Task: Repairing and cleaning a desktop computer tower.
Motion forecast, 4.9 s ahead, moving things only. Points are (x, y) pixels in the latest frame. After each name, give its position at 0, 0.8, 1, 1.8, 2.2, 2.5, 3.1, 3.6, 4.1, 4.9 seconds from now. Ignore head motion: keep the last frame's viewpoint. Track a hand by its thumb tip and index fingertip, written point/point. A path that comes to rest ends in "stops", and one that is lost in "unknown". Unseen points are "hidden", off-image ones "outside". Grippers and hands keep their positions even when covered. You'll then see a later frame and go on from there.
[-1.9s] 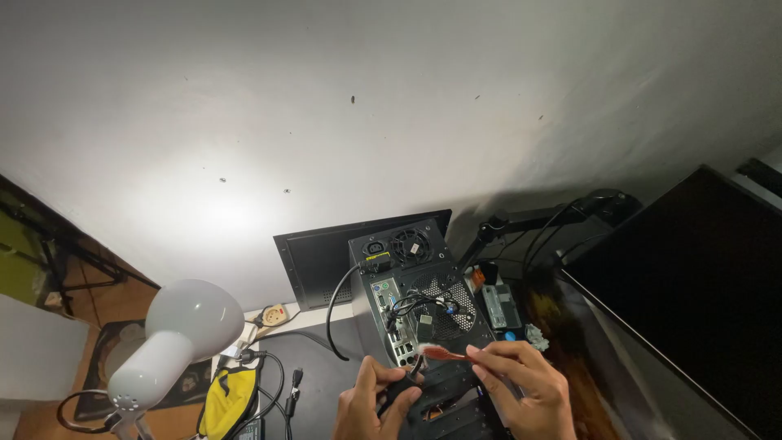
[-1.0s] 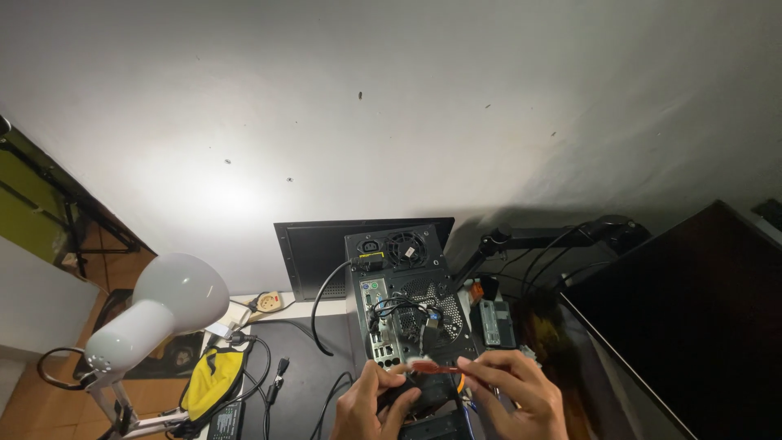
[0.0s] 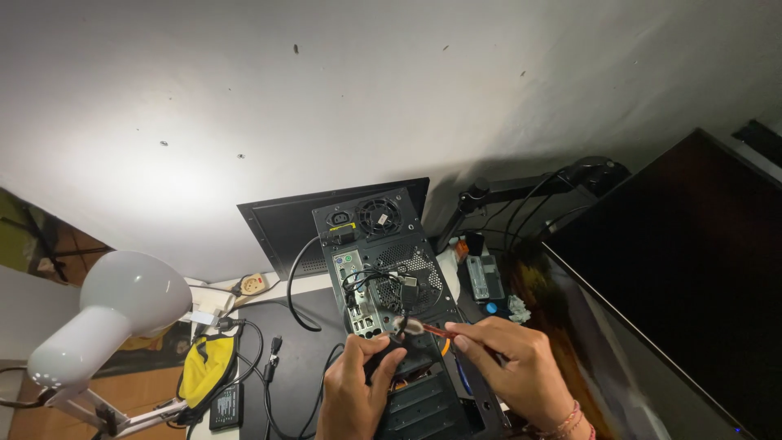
red toothbrush: (442, 332) (509, 292) (520, 284) (489, 332) (498, 321) (498, 321) (498, 321) (498, 321) hidden hidden
narrow yellow-handled paintbrush: hidden (474, 322) (474, 322) (474, 322) (480, 303) (483, 309) (506, 307) (540, 306) (485, 315) (486, 304)
black HDMI cable: (390, 346) (392, 357) (402, 373) (407, 322) (416, 305) (431, 299) (446, 303) (450, 314) (437, 314) (429, 313)
left hand: (399, 352)/(380, 347) (394, 365)/(381, 361) (403, 376)/(391, 378) (403, 328)/(393, 332) (409, 311)/(399, 314) (432, 311)/(416, 305) (441, 315)/(431, 307) (439, 329)/(431, 316) (431, 335)/(436, 310) (417, 333)/(424, 311)
right hand: (458, 341)/(451, 325) (516, 320)/(507, 309) (525, 315)/(515, 305) (479, 342)/(482, 343) (481, 311)/(481, 306) (481, 312)/(477, 307) (502, 300)/(517, 288) (530, 304)/(531, 294) (472, 313)/(466, 301) (475, 304)/(466, 294)

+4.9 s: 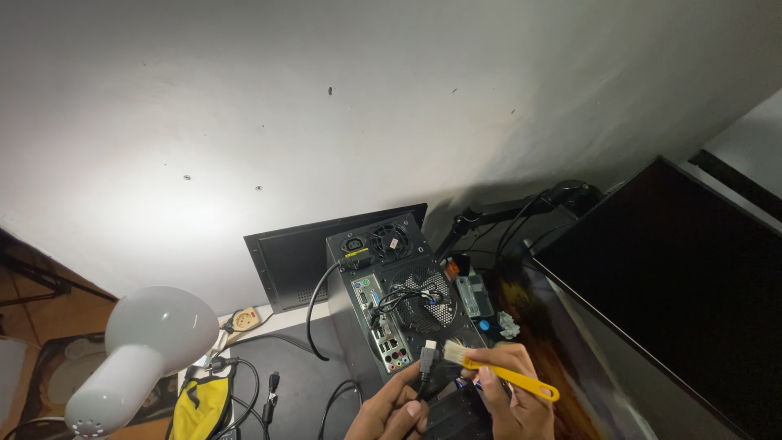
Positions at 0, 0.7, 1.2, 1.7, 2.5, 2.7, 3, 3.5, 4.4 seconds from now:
narrow yellow-handled paintbrush: (501, 372) (486, 367) (480, 382) (485, 380) (508, 346) (510, 350) (501, 354) (504, 352) (510, 353)
black HDMI cable: (425, 372) (427, 369) (432, 365) (429, 361) (423, 363) (420, 372) (427, 383) (432, 378) (443, 368)
left hand: (413, 400)/(418, 366) (422, 399)/(415, 344) (426, 399)/(421, 340) (426, 392)/(418, 343) (414, 394)/(409, 353) (412, 399)/(412, 370) (427, 397)/(419, 375) (430, 391)/(424, 366) (444, 381)/(434, 355)
right hand: (484, 367)/(471, 352) (474, 365)/(461, 347) (465, 384)/(453, 370) (468, 383)/(455, 374) (509, 346)/(490, 340) (511, 350)/(485, 347) (502, 354)/(480, 362) (501, 349)/(479, 354) (517, 354)/(497, 368)

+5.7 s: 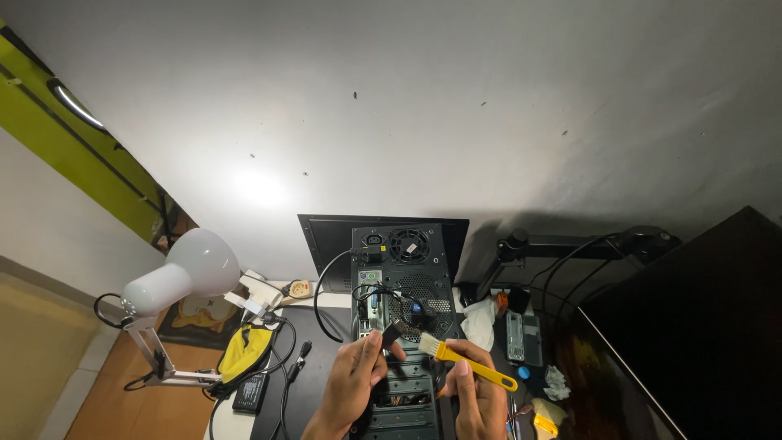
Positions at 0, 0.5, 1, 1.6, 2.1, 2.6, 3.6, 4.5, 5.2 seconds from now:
narrow yellow-handled paintbrush: (468, 363) (443, 333) (402, 340) (402, 333) (412, 339) (406, 341) (424, 345) (411, 340) (436, 332)
black HDMI cable: (391, 334) (375, 333) (366, 332) (364, 330) (366, 326) (364, 325) (374, 327) (369, 327) (370, 318)
left hand: (373, 330)/(399, 360) (359, 330)/(386, 352) (353, 324)/(371, 353) (351, 324)/(367, 355) (353, 319)/(368, 350) (350, 317)/(366, 347) (358, 328)/(384, 328) (346, 343)/(380, 320) (347, 339)/(380, 315)
right hand: (464, 361)/(454, 343) (439, 330)/(428, 316) (398, 338)/(393, 326) (397, 330)/(394, 321) (405, 333)/(404, 324) (401, 334)/(399, 323) (420, 336)/(415, 326) (404, 334)/(400, 325) (431, 325)/(424, 315)

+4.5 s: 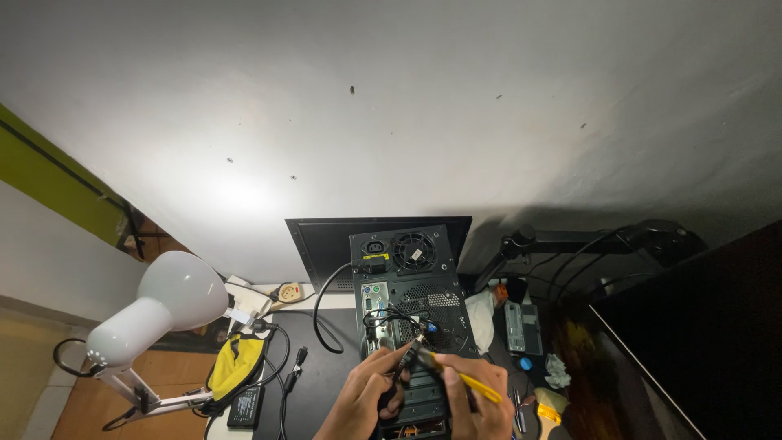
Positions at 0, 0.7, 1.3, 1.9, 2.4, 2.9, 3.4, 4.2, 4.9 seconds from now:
narrow yellow-handled paintbrush: (458, 374) (514, 361) (468, 349) (352, 332) (269, 333) (345, 310) (448, 344) (472, 396) (456, 417)
black HDMI cable: (407, 357) (408, 348) (340, 371) (288, 361) (267, 404) (258, 422) (282, 417) (339, 361) (366, 368)
left hand: (384, 377)/(418, 348) (386, 374)/(417, 344) (329, 376)/(351, 374) (279, 369)/(292, 379) (257, 414)/(265, 429) (251, 431)/outside (278, 424)/(290, 438) (330, 369)/(351, 370) (375, 382)/(368, 354)
right hand: (449, 368)/(444, 357) (478, 356)/(467, 344) (456, 350)/(441, 373) (446, 343)/(431, 352) (402, 336)/(410, 308) (433, 313)/(437, 292) (497, 370)/(480, 354) (483, 414)/(483, 402) (450, 368)/(439, 363)

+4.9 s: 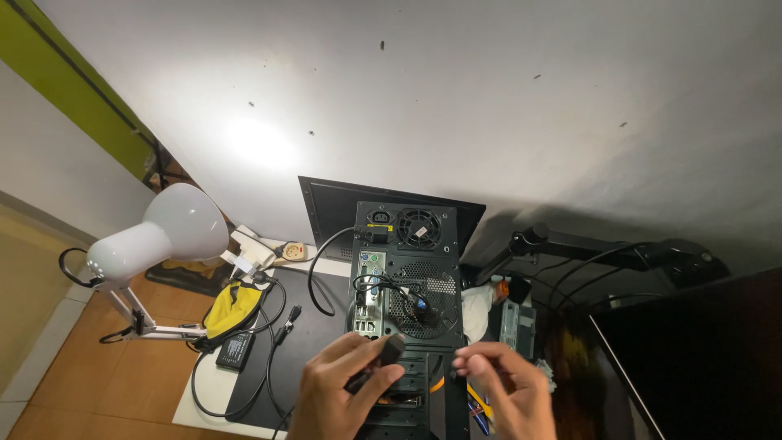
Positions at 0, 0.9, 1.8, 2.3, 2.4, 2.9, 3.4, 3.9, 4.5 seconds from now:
black HDMI cable: (390, 351) (472, 365) (475, 345) (464, 351) (459, 350) (462, 383) (449, 414) (461, 376) (449, 343)
small black HDMI-to-VGA adapter: (425, 313) (417, 320) (423, 324) (417, 320) (416, 319) (421, 329) (423, 334) (429, 320) (438, 320)
left hand: (398, 367)/(392, 336) (432, 329)/(424, 291) (396, 300)/(410, 316) (386, 293)/(402, 311) (387, 291)/(400, 312) (400, 300)/(408, 312) (405, 303)/(411, 317) (409, 293)/(423, 305) (416, 296)/(423, 309)
right hand: (476, 359)/(462, 352) (484, 362)/(454, 357) (496, 349)/(453, 341) (489, 348)/(444, 353) (485, 349)/(439, 355) (484, 367)/(435, 392) (468, 398)/outside (481, 353)/(433, 392) (462, 350)/(429, 343)

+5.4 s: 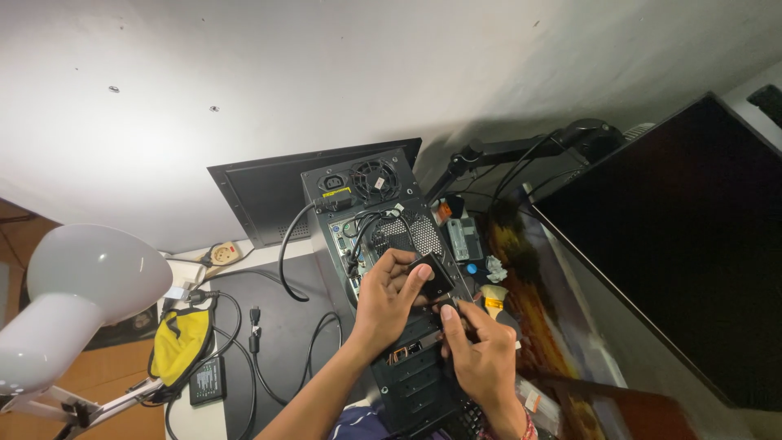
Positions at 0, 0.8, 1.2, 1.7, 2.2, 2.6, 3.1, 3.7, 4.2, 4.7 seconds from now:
left hand: (423, 268)/(421, 262) (433, 269)/(430, 270) (430, 273)/(434, 261) (393, 317)/(393, 305) (399, 269)/(387, 250) (385, 276)/(379, 247) (280, 389)/(259, 390) (286, 368)/(286, 369) (288, 344)/(276, 328) (284, 353)/(276, 342)
right hand: (447, 309)/(442, 308) (450, 305)/(439, 307) (449, 306)/(434, 315) (450, 303)/(462, 279) (438, 309)/(458, 283) (443, 304)/(461, 281) (451, 302)/(465, 283) (445, 301)/(459, 284) (470, 298)/(471, 284) (474, 292)/(463, 280)

